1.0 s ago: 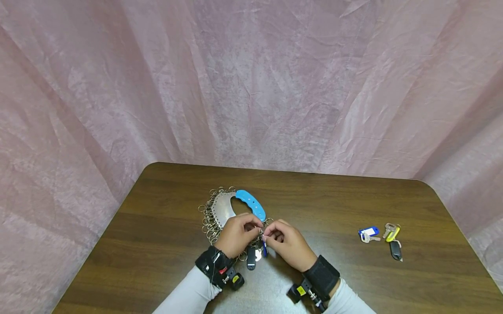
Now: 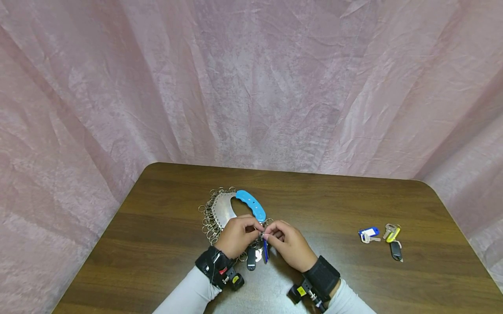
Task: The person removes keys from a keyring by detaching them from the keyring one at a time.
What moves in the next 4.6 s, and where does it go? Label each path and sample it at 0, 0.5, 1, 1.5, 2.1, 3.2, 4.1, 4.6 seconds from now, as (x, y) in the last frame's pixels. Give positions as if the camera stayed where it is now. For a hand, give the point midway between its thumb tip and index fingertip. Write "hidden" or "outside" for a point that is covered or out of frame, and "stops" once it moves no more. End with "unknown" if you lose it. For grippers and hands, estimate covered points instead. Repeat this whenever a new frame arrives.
key with blue tag: (266, 249) (266, 249) (266, 247) (266, 248) (267, 246) (270, 237) (273, 233) (282, 231)
right hand: (263, 235) (263, 234) (264, 233) (264, 232) (266, 231) (270, 226) (274, 224) (282, 222)

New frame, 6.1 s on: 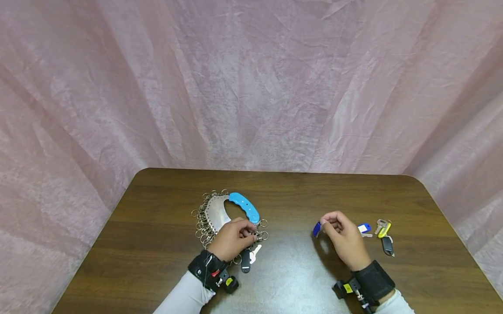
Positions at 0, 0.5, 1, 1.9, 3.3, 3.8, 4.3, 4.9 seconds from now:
key with blue tag: (317, 229) (330, 231) (341, 230) (365, 220) (373, 219) hidden hidden hidden
right hand: (319, 220) (334, 222) (345, 221) (368, 211) (371, 209) (359, 214) (355, 219) (355, 218)

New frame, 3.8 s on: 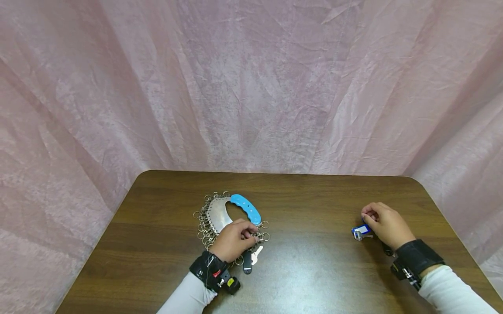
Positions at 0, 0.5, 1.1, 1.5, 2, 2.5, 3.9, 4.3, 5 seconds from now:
left hand: (256, 234) (255, 234) (252, 228) (251, 228) (249, 228) (243, 229) (241, 236) stops
right hand: (360, 215) (355, 220) (355, 219) (350, 213) (330, 218) (312, 226) (263, 257) (254, 259) (245, 262)

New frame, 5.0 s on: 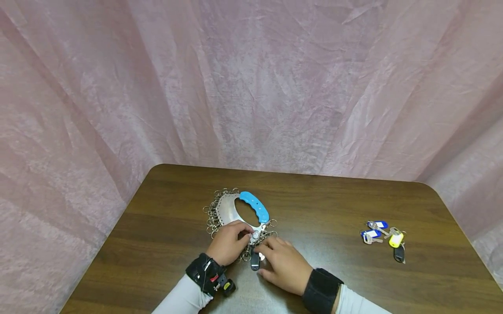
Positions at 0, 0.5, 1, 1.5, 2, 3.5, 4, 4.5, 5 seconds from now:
black fob with silver key: (255, 260) (256, 260) (256, 261) (257, 261) (263, 263) (276, 247) (276, 245) (271, 248) (261, 256)
left hand: (250, 232) (250, 232) (250, 233) (251, 233) (251, 233) (258, 241) (263, 241) stops
right hand: (254, 259) (251, 259) (252, 261) (255, 257) (259, 258) (270, 246) (269, 244) (267, 238) (267, 239)

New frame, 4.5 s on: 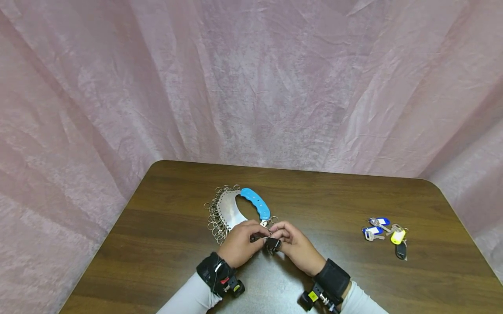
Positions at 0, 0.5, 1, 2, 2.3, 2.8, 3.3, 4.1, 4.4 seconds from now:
black fob with silver key: (273, 245) (262, 253) (257, 256) (274, 256) (277, 251) (282, 240) stops

